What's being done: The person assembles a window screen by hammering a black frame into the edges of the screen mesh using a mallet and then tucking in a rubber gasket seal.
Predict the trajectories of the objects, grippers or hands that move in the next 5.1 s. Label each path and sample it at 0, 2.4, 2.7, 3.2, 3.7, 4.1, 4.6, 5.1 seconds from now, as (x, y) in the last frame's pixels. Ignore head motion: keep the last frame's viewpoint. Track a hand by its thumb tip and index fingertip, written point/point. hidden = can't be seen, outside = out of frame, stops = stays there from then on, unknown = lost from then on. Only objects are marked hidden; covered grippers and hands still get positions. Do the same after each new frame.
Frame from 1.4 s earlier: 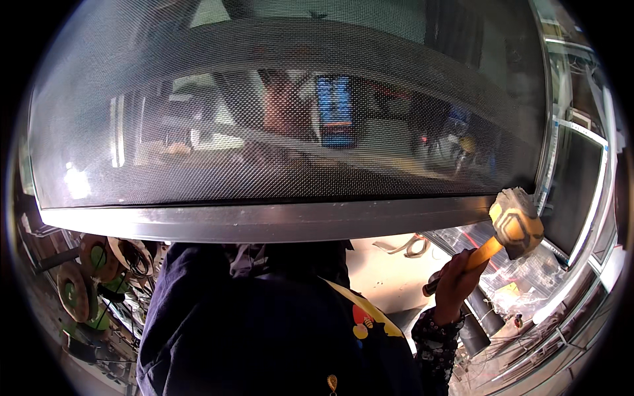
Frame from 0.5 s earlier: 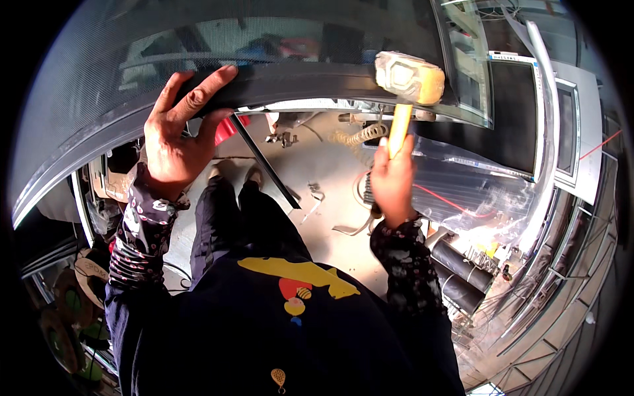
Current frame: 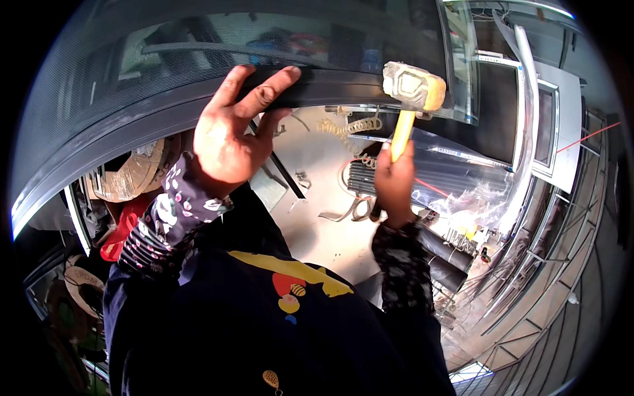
yellow-handled rubber mallet: (407, 115) (397, 92) (308, 89) (393, 76) (341, 41) (320, 100) (305, 88) (316, 100)
black-framed mesh window screen: (233, 35) (152, 47) (158, 46) (139, 65) (141, 66) (151, 67) (152, 68) (163, 63)
left hand: (278, 105)/(298, 75) (170, 123)/(150, 76) (169, 135)/(156, 96) (129, 163)/(111, 135) (179, 125)/(176, 93) (181, 124)/(176, 88) (190, 121)/(184, 83) (211, 111)/(207, 82)
right hand: (383, 145)/(392, 144) (365, 126)/(371, 129) (289, 136)/(306, 136) (303, 134)/(315, 130) (289, 132)/(300, 137) (304, 156)/(320, 147) (280, 146)/(294, 139) (290, 143)/(300, 136)

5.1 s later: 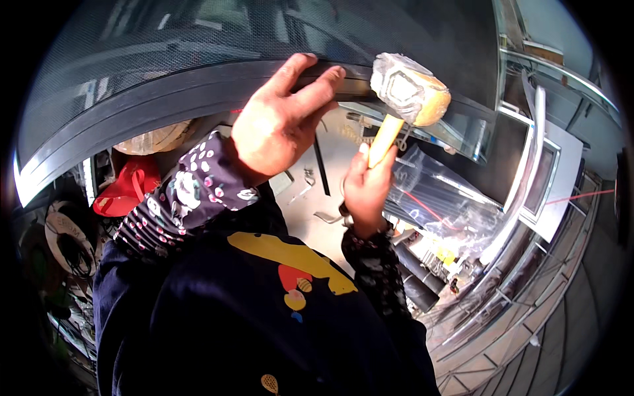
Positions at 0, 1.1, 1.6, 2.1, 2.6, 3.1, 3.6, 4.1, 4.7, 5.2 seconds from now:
yellow-handled rubber mallet: (395, 119) (415, 113) (410, 111) (399, 108) (388, 112) (410, 118) (429, 158) (466, 152) (546, 190) (538, 188)
black-framed mesh window screen: (263, 28) (274, 8) (252, 21) (264, 18) (258, 31) (262, 33) (323, 12) (395, 41) (413, 72) (401, 71)
left hand: (328, 99)/(344, 75) (340, 95)/(361, 67) (347, 96)/(367, 72) (319, 97)/(339, 73) (318, 100)/(344, 74) (315, 99)/(340, 75) (354, 95)/(382, 73) (395, 121)/(425, 97) (417, 117)/(444, 110) (423, 121)/(446, 113)
right hand: (364, 146)/(373, 142) (393, 137)/(396, 133) (391, 133)/(395, 127) (377, 126)/(390, 127) (372, 129)/(384, 121) (386, 130)/(400, 124) (407, 165)/(404, 165) (450, 158)/(447, 160) (515, 171)/(503, 176) (481, 157)/(472, 161)

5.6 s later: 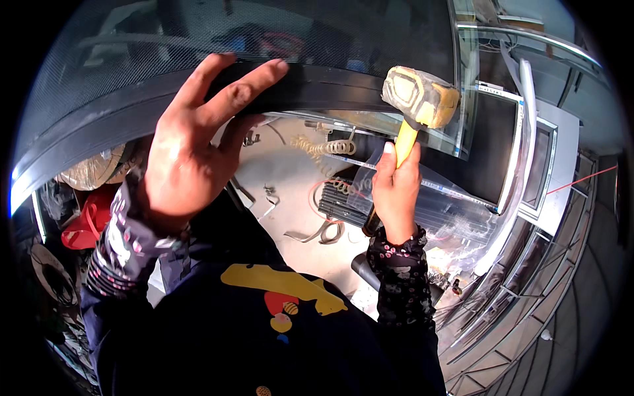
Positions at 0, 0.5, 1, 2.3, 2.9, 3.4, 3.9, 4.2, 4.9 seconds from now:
yellow-handled rubber mallet: (410, 127) (396, 127) (384, 128) (340, 132) (350, 130) (318, 235) (349, 232) (369, 224) (374, 175)
black-framed mesh window screen: (238, 30) (228, 35) (214, 38) (150, 36) (135, 40) outside outside outside outside
left hand: (253, 114)/(282, 70) (249, 111)/(292, 55) (261, 107)/(299, 69) (173, 125)/(193, 71) (187, 128)/(202, 87) (144, 114)/(192, 72) (106, 118)/(163, 54) (103, 116)/(143, 49) (173, 136)/(191, 90)
right hand: (386, 144)/(393, 143) (371, 143)/(377, 140) (355, 146)/(372, 131) (316, 151)/(339, 135) (328, 148)/(346, 138) (278, 201)/(277, 205) (271, 191)/(272, 190) (292, 184)/(292, 183) (298, 143)/(309, 140)

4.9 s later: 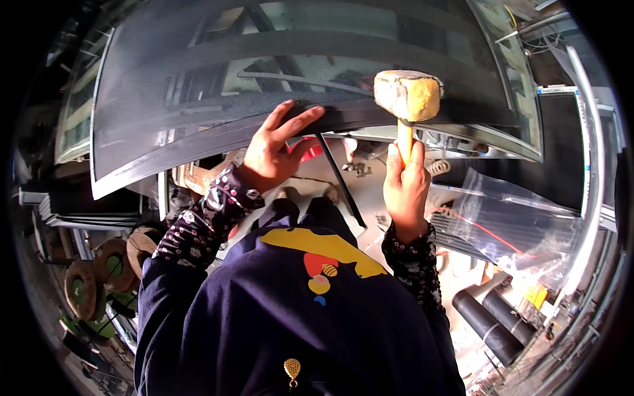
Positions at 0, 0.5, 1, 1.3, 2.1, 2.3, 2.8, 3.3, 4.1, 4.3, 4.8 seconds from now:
yellow-handled rubber mallet: (406, 125) (502, 125) (509, 129) (420, 145) (349, 83) (358, 80) (358, 72) stops
gray double-faced hammer with clear tips: hidden hidden hidden hidden hidden hidden hidden hidden (380, 152) (387, 138) (469, 110)
black-framed mesh window screen: (287, 54) (271, 79) (277, 85) (294, 72) (332, 47) (318, 53) (277, 53) (253, 58) (235, 71) (234, 76) (238, 86)
left hand: (311, 140)/(323, 111) (335, 132)/(343, 109) (342, 136)/(354, 110) (340, 134)/(349, 111) (318, 148)/(328, 120) (318, 148)/(331, 121) (333, 149)/(344, 125) (222, 161)/(229, 138) (269, 136)/(270, 108) (287, 129)/(291, 101) (299, 127)/(302, 100)
right hand: (392, 146)/(400, 145) (461, 135)/(473, 122) (477, 137)/(477, 140) (408, 167)/(417, 166) (336, 105)/(338, 97) (337, 92)/(339, 84) (288, 144)/(289, 134) (283, 130)/(283, 121) (352, 214)/(365, 204) (362, 196)/(379, 187) (418, 179)/(424, 186)

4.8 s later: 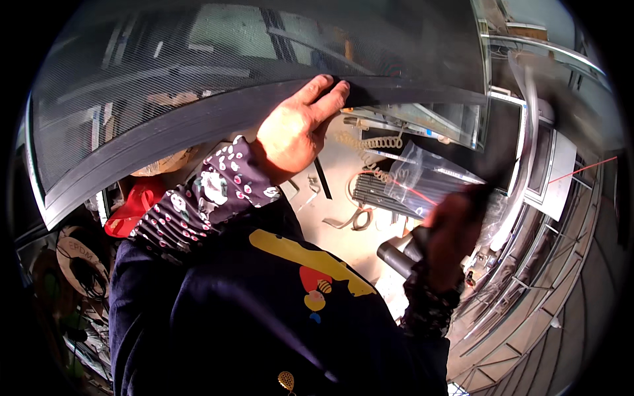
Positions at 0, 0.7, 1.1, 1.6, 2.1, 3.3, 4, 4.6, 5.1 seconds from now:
gray double-faced hammer with clear tips: (500, 158) (398, 137) (394, 142) (407, 136) (414, 133) (473, 140) (444, 144) (430, 138) (428, 136)
black-framed mesh window screen: (253, 42) (250, 47) (248, 51) (284, 47) (308, 43) (345, 44) (358, 58) (345, 57) (330, 52)
left hand: (330, 111)/(348, 86) (282, 121)/(302, 96) (284, 120)/(303, 95) (330, 119)/(349, 93) (356, 110)/(372, 86) (382, 109)/(407, 89) (389, 113)/(415, 97) (384, 116)/(406, 96) (346, 113)/(377, 107)
right hand: (459, 193)/(450, 191) (375, 183)/(376, 177) (363, 192)/(366, 179) (382, 179)/(383, 178) (391, 171)/(394, 168) (452, 172)/(445, 177) (424, 168)/(423, 169) (409, 172)/(407, 169) (406, 179)/(405, 171)

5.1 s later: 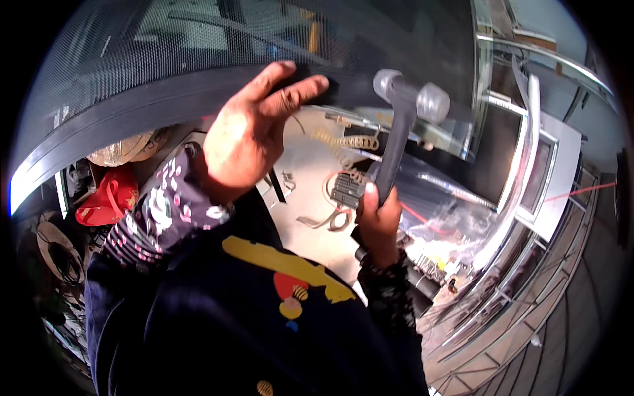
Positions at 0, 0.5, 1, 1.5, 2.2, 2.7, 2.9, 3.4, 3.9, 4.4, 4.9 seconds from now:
gray double-faced hammer with clear tips: (397, 139) (385, 142) (305, 147) (325, 161) (345, 155) (357, 158) (365, 159) (364, 159) (378, 168) (386, 162) (402, 155)
black-framed mesh window screen: (243, 32) (205, 37) (152, 42) (143, 52) (159, 47) (176, 51) (188, 47) (200, 46) (209, 37) (215, 36) (247, 31)
left hand: (268, 109)/(308, 99) (261, 115)/(290, 80) (163, 135)/(161, 96) (159, 137)/(166, 103) (221, 123)/(248, 83) (215, 131)/(249, 91) (215, 130)/(247, 95) (245, 125)/(284, 94) (251, 118)/(281, 94) (259, 120)/(291, 90) (305, 114)/(351, 89)
right hand: (365, 191)/(365, 180) (347, 182)/(346, 179) (292, 201)/(298, 195) (301, 216)/(304, 210) (298, 211)/(302, 209) (314, 206)/(318, 203) (337, 209)/(333, 210) (334, 217)/(329, 211) (349, 201)/(344, 205) (348, 190)/(348, 188) (379, 189)/(375, 195)

